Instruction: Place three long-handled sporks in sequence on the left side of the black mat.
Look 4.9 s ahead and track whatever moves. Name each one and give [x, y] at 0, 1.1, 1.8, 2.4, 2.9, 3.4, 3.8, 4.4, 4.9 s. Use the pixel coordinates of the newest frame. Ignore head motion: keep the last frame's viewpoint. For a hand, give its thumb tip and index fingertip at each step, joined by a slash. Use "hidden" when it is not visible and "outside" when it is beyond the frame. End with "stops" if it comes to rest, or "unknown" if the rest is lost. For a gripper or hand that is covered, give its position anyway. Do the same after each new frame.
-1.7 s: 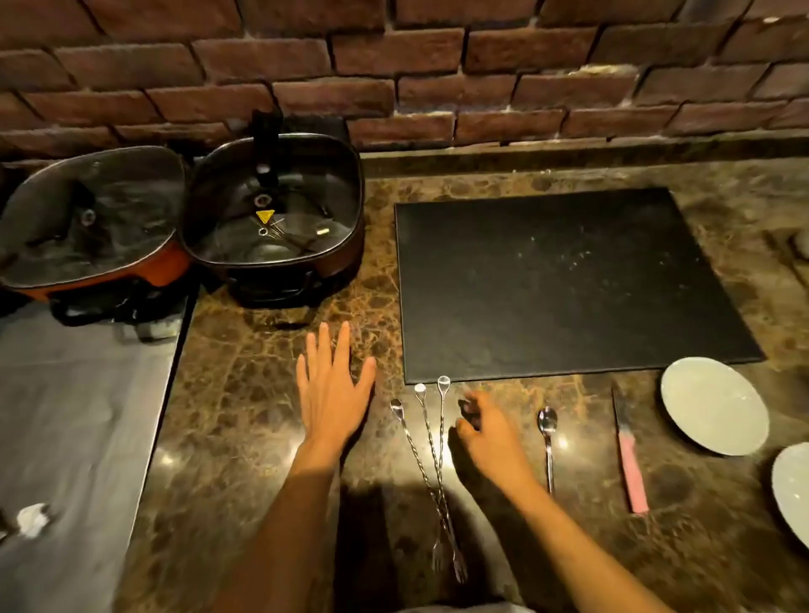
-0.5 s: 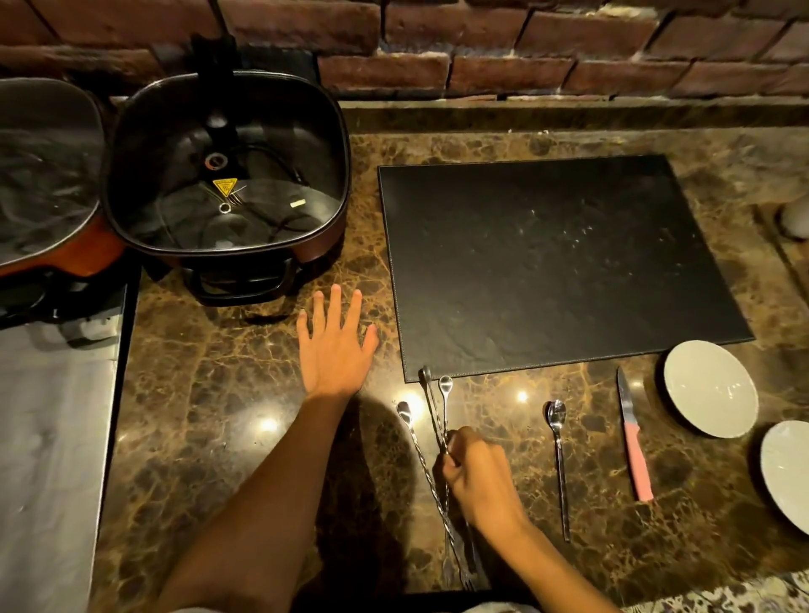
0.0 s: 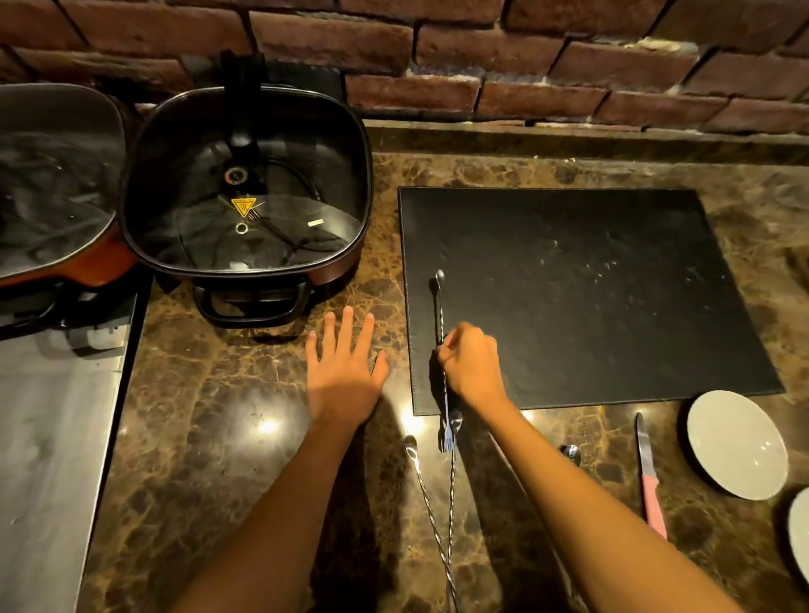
long twisted metal spork: [444, 360] [430, 347] stops
long twisted metal spork: [453, 512] [452, 511] [475, 456] [474, 345] [465, 340] stops
long twisted metal spork: [435, 530] [435, 530] [435, 530] [435, 530] [435, 530] [435, 530] [445, 496] [473, 390] [486, 337]
right hand: [447, 347]/[447, 351] [450, 483]/[461, 491] [481, 441]/[481, 441] [475, 326]/[477, 327] [467, 322]/[470, 323] [459, 434]/[462, 432] [462, 515]/[448, 497] [481, 396]/[477, 395] [496, 334]/[495, 337]

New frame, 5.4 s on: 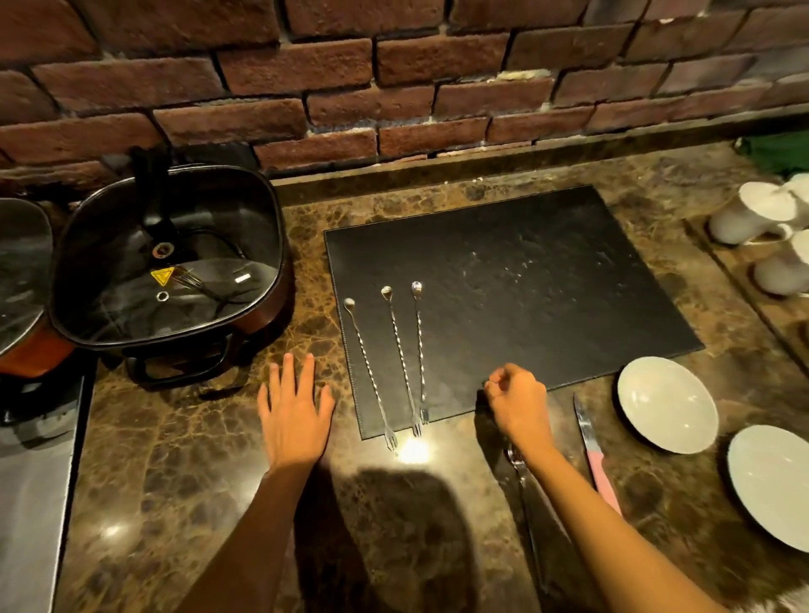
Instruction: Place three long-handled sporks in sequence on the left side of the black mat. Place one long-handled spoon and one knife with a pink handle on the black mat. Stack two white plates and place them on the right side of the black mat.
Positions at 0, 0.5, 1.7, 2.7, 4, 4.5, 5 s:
long-handled metal spoon: [525, 506] [534, 508] [478, 347] stops
knife with pink handle: [595, 456] [595, 456] [595, 456] [597, 458] [535, 336] stops
white plate: [774, 485] [774, 485] [774, 485] [774, 485] [774, 485] [774, 485] [752, 469]
left hand: [323, 389]/[307, 363] [492, 464]/[489, 417] [492, 472]/[486, 427] [565, 477]/[560, 431] [562, 472]/[558, 434] [706, 478]/[726, 489] [743, 470]/[743, 473]
right hand: [494, 385]/[492, 389] [521, 517]/[535, 507] [485, 347]/[483, 345] [599, 472]/[603, 472] [583, 335]/[584, 346] outside outside

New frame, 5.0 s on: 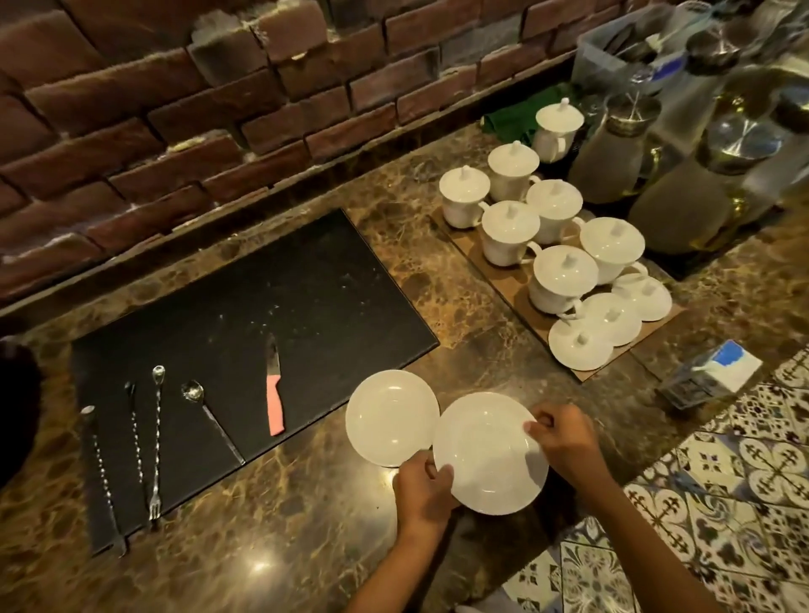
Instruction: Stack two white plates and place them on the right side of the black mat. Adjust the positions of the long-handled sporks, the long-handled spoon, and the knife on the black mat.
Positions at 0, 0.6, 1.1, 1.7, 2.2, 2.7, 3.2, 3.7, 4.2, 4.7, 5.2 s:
long twisted metal spork: [104, 479] [104, 479] [104, 479] [104, 479] [104, 479] [104, 479] [104, 479] [104, 479] [100, 480] [93, 468] [90, 467]
white plate: [490, 452] [398, 417] [397, 419] [379, 358] [379, 332] stops
left hand: [453, 466]/[453, 469] [355, 442]/[362, 442] [352, 440]/[356, 430] [336, 380]/[344, 377] [342, 352]/[344, 348] [230, 416]/[237, 403] [42, 541]/[14, 519] [67, 514]/[55, 487] [66, 517]/[54, 487] stops
right hand: [527, 426]/[527, 430] [428, 387]/[425, 390] [429, 390]/[428, 397] [408, 329]/[406, 336] [409, 307]/[407, 313] [371, 305]/[371, 301] [136, 451]/[135, 445] [102, 476]/[99, 480] [98, 469]/[101, 466] [93, 455]/[98, 455] [93, 452]/[96, 457]

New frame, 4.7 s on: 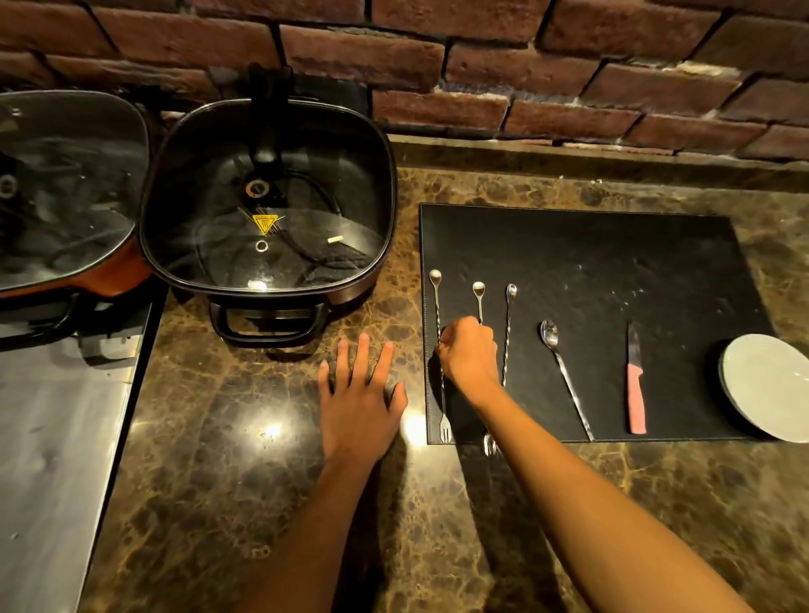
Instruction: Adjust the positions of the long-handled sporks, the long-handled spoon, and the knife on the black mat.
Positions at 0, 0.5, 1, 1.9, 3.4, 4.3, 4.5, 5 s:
long twisted metal spork: [484, 367] [484, 367] [484, 366] [463, 354] stops
left hand: [396, 386]/[382, 345] [395, 385]/[381, 344] [395, 384]/[381, 344] [397, 383]/[381, 345] [394, 384]/[379, 347] [467, 414]/[461, 366] [569, 527]/[577, 476] [588, 537]/[585, 488]
right hand: [450, 344]/[445, 344] [448, 341]/[444, 345] [482, 345]/[486, 347] [473, 341]/[469, 344] [501, 341]/[497, 343] [592, 385]/[587, 382] [576, 383]/[574, 379] [578, 374]/[574, 376]

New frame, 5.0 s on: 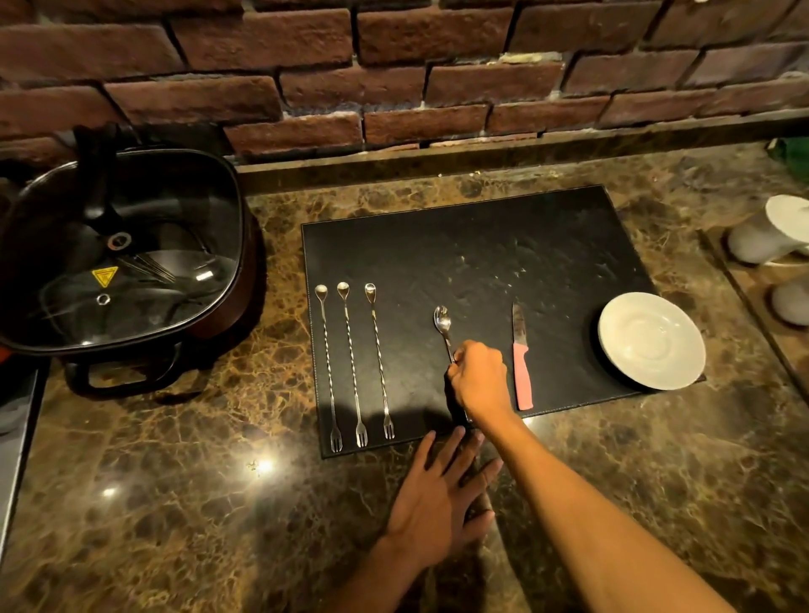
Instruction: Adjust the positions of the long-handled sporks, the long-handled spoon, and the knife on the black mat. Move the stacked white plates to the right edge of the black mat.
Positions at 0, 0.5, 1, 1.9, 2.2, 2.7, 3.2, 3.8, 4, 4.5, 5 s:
knife with pink handle: [521, 355] [521, 355] [523, 349] [502, 336] stops
white plate: [651, 340] [651, 340] [651, 340] [651, 340] [651, 340] [651, 340] [651, 340] [651, 342] [650, 340] [596, 317] [598, 316]
left hand: [487, 520]/[486, 471] [488, 522]/[485, 473] [490, 524]/[491, 471] [572, 511]/[560, 460] [572, 511]/[562, 457] [572, 512]/[560, 461] [580, 494]/[561, 443] [638, 356]/[632, 324] [641, 354]/[633, 323] [579, 339]/[576, 307] [580, 337]/[549, 309]
right hand: [461, 363]/[461, 365] [449, 352]/[450, 355] [511, 351]/[511, 353] [503, 348]/[511, 342] [502, 344]/[510, 337] [500, 346]/[509, 337] [563, 329]/[561, 333] [702, 348]/[687, 323] [696, 347]/[682, 321] [648, 318]/[630, 296] [654, 314]/[646, 297]

